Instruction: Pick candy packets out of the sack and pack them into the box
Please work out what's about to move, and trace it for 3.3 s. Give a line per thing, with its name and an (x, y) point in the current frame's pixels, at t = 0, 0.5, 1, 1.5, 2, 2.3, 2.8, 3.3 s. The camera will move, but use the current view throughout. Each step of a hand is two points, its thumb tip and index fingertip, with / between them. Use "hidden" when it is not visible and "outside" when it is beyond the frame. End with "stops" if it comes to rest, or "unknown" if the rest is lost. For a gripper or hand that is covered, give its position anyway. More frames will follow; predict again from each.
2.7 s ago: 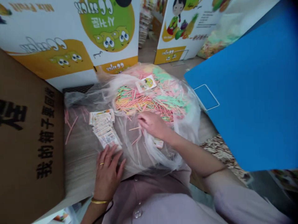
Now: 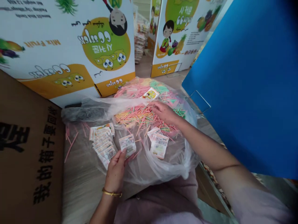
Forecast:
small white candy packet: (128, 146) (126, 146) (122, 144) (122, 141) (122, 139) (127, 140) (130, 142) (130, 143)
small bunch of colorful candy sticks: hidden hidden hidden (128, 115) (132, 136) (132, 129) (133, 133) (133, 129)
left hand: (128, 148)/(131, 147) (125, 148)/(129, 146) (121, 147)/(124, 145) (122, 144)/(124, 144) (124, 144)/(124, 143) (123, 147)/(126, 145) (126, 148)/(130, 144) (128, 148)/(131, 144)
right hand: (152, 107)/(147, 106) (130, 118)/(126, 116) unknown

